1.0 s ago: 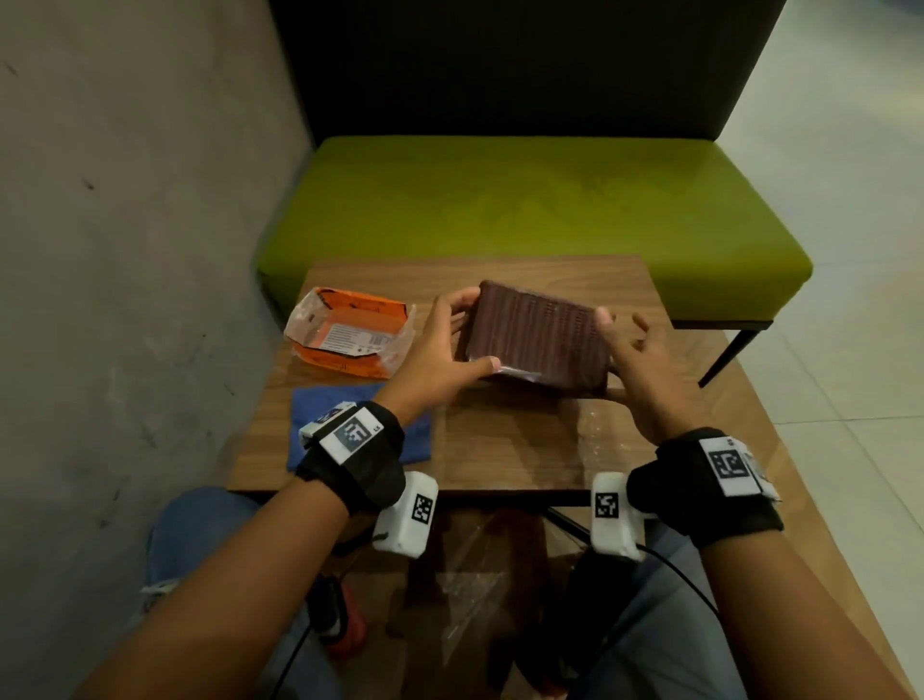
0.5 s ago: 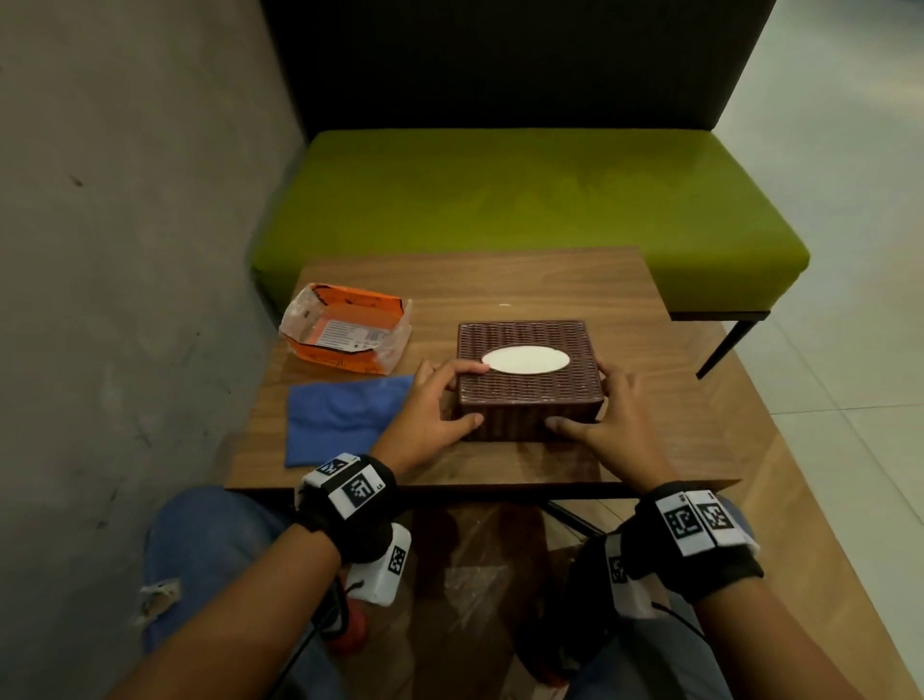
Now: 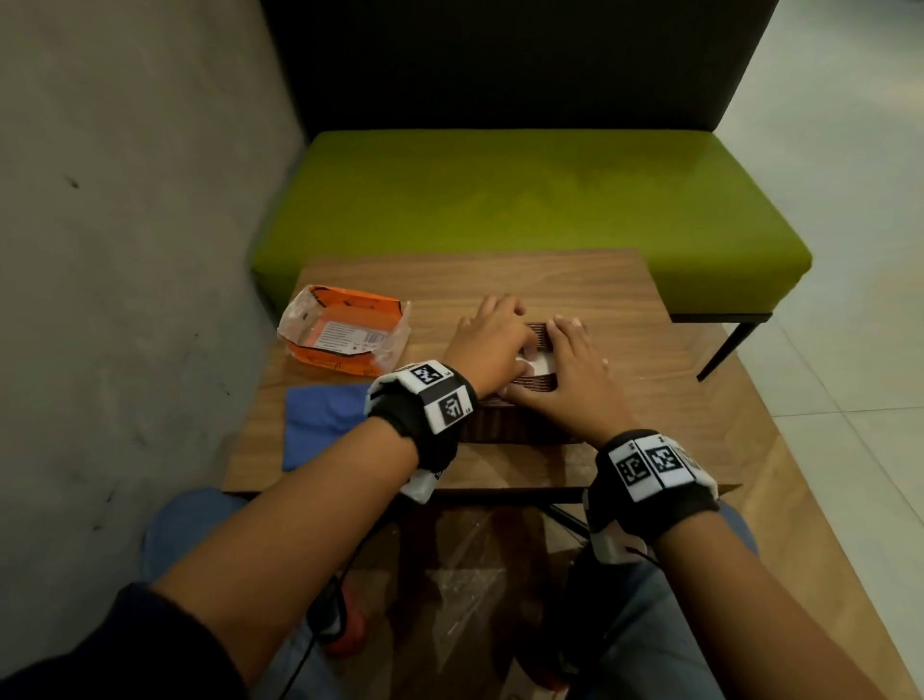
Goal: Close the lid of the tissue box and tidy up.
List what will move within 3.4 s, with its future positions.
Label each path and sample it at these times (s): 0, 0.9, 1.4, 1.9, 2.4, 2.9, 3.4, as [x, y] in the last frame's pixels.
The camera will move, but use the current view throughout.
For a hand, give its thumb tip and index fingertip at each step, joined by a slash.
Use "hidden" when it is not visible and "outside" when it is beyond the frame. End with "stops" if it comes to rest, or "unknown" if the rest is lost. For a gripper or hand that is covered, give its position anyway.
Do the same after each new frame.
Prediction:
brown woven tissue box: [523, 381] [517, 387] [520, 386] [519, 387] [522, 386] [521, 384] [521, 358]
white tissue: [536, 364] [532, 370] [529, 363] [538, 364] [541, 364] [533, 360] [521, 332]
left hand: [531, 365]/[535, 353] [535, 366]/[530, 361] [530, 368]/[526, 357] [524, 367]/[517, 366] [527, 369]/[520, 370] [528, 335]/[515, 312] [490, 374]/[481, 333]
right hand: [500, 384]/[551, 316] [497, 389]/[549, 317] [501, 387]/[551, 319] [500, 389]/[548, 317] [500, 387]/[551, 318] [504, 386]/[554, 319] [528, 367]/[562, 326]

